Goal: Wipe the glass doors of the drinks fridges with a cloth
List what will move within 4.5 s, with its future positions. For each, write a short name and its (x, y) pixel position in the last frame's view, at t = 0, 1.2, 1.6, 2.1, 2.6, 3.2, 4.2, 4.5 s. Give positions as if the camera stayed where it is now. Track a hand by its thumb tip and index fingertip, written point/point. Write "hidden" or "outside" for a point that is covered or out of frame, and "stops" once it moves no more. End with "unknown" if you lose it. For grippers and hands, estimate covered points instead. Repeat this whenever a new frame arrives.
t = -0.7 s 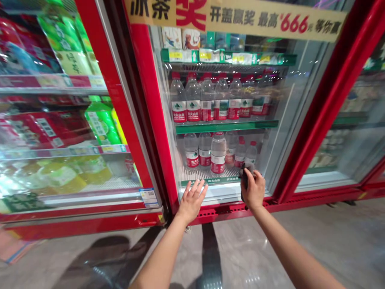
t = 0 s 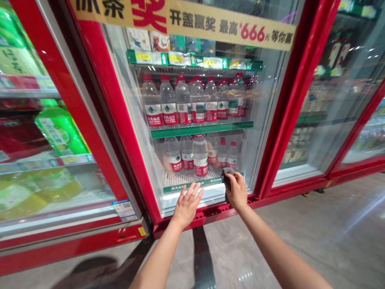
gray and yellow cloth: (229, 176) (256, 174) (250, 177) (266, 170) (258, 166) (248, 165) (228, 170) (232, 172)
left hand: (194, 203)/(204, 189) (206, 196)/(216, 182) (207, 195)/(217, 181) (206, 195)/(217, 181) (205, 194)/(215, 181) (203, 196)/(212, 182) (198, 198)/(207, 184) (190, 202)/(200, 189)
right hand: (229, 184)/(226, 175) (250, 177)/(258, 165) (253, 181)/(254, 172) (260, 175)/(270, 163) (248, 173)/(259, 160) (240, 175)/(243, 161) (228, 184)/(217, 172) (228, 183)/(217, 173)

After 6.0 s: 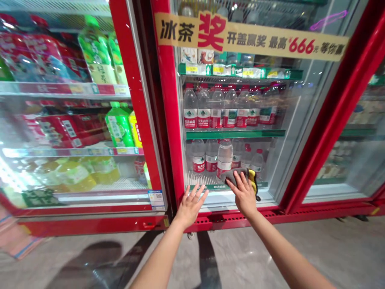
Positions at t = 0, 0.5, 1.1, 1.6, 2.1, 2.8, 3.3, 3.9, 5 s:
gray and yellow cloth: (242, 179) (230, 188) (222, 179) (204, 189) (195, 190) (200, 167) (211, 170) (229, 176) (247, 175)
left hand: (197, 204)/(208, 192) (190, 208)/(200, 196) (184, 212)/(194, 199) (179, 216)/(188, 201) (178, 218)/(184, 206) (179, 209)/(185, 197) (187, 200)/(191, 184) (199, 193)/(199, 176) (220, 190)/(227, 174)
right hand: (238, 191)/(224, 180) (224, 198)/(212, 194) (216, 192)/(203, 185) (197, 201)/(186, 196) (187, 202)/(177, 196) (195, 181)/(182, 169) (205, 183)/(193, 174) (221, 184)/(213, 175) (240, 182)/(231, 176)

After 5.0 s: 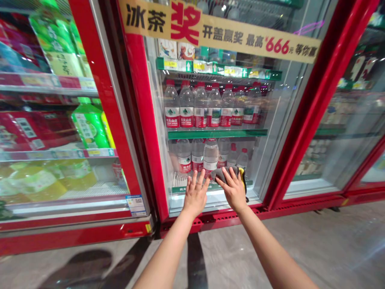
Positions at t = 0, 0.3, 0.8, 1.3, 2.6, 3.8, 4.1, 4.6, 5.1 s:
gray and yellow cloth: (231, 177) (251, 174) (263, 172) (272, 172) (286, 154) (277, 153) (254, 159) (247, 162) (235, 166)
right hand: (225, 184)/(215, 177) (243, 179)/(248, 168) (259, 175)/(264, 165) (266, 176)/(274, 163) (276, 168)/(275, 153) (265, 162)/(276, 148) (249, 171)/(244, 159) (242, 172)/(235, 161) (233, 178)/(223, 168)

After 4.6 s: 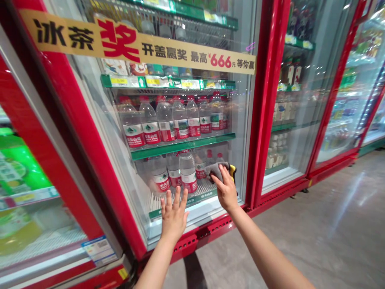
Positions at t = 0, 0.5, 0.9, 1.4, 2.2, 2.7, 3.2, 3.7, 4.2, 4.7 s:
gray and yellow cloth: (221, 171) (211, 177) (199, 177) (192, 182) (190, 175) (187, 181) (179, 189) (154, 201) (136, 194) (127, 183)
left hand: (188, 211)/(187, 192) (187, 212)/(188, 192) (183, 218)/(180, 200) (176, 221)/(173, 201) (163, 227)/(165, 208) (154, 231)/(157, 213) (148, 237)/(150, 219) (138, 246)/(146, 230) (136, 249)/(141, 230) (138, 235)/(137, 220)
right hand: (218, 182)/(209, 173) (211, 190)/(198, 182) (201, 190)/(187, 182) (191, 197)/(175, 192) (189, 191)/(175, 180) (185, 197)/(172, 189) (177, 204)/(160, 198) (153, 219)/(132, 215) (131, 215)/(111, 212) (119, 209)/(100, 208)

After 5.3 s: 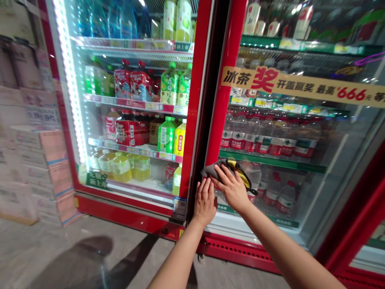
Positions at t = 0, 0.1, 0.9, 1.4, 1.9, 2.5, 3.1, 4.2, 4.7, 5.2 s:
gray and yellow cloth: (227, 171) (229, 166) (260, 181) (266, 178) (276, 186) (309, 175) (336, 189) (351, 180) (345, 172) (312, 172)
left hand: (212, 197)/(213, 182) (213, 197)/(214, 181) (231, 191)/(232, 174) (238, 194)/(244, 176) (255, 199)/(258, 182) (263, 203)/(274, 187) (262, 202)/(274, 186) (263, 203)/(275, 186) (263, 204)/(274, 186) (252, 198)/(260, 180)
right hand: (220, 184)/(210, 175) (223, 179)/(212, 170) (251, 191)/(248, 177) (263, 186)/(257, 177) (272, 197)/(262, 187) (300, 188)/(295, 173) (319, 198)/(335, 183) (327, 182)/(351, 170) (327, 187)/(338, 167) (309, 188)/(304, 169)

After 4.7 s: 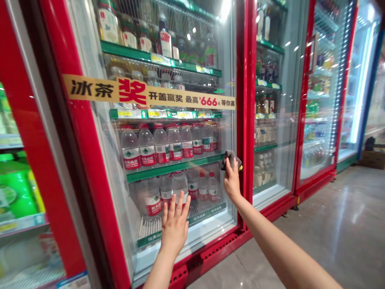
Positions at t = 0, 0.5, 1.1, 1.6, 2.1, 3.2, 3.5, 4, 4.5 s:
gray and yellow cloth: (231, 162) (214, 171) (204, 180) (198, 188) (188, 193) (135, 199) (137, 208) (122, 192) (137, 179)
left hand: (189, 220)/(191, 198) (175, 223)/(174, 201) unknown
right hand: (227, 177)/(226, 161) (217, 184)/(208, 171) (208, 195)/(192, 185) (197, 200)/(182, 191) (186, 207)/(170, 199) (130, 220)/(110, 214) (123, 233)/(106, 234) (115, 215)/(94, 215) (138, 197)/(114, 192)

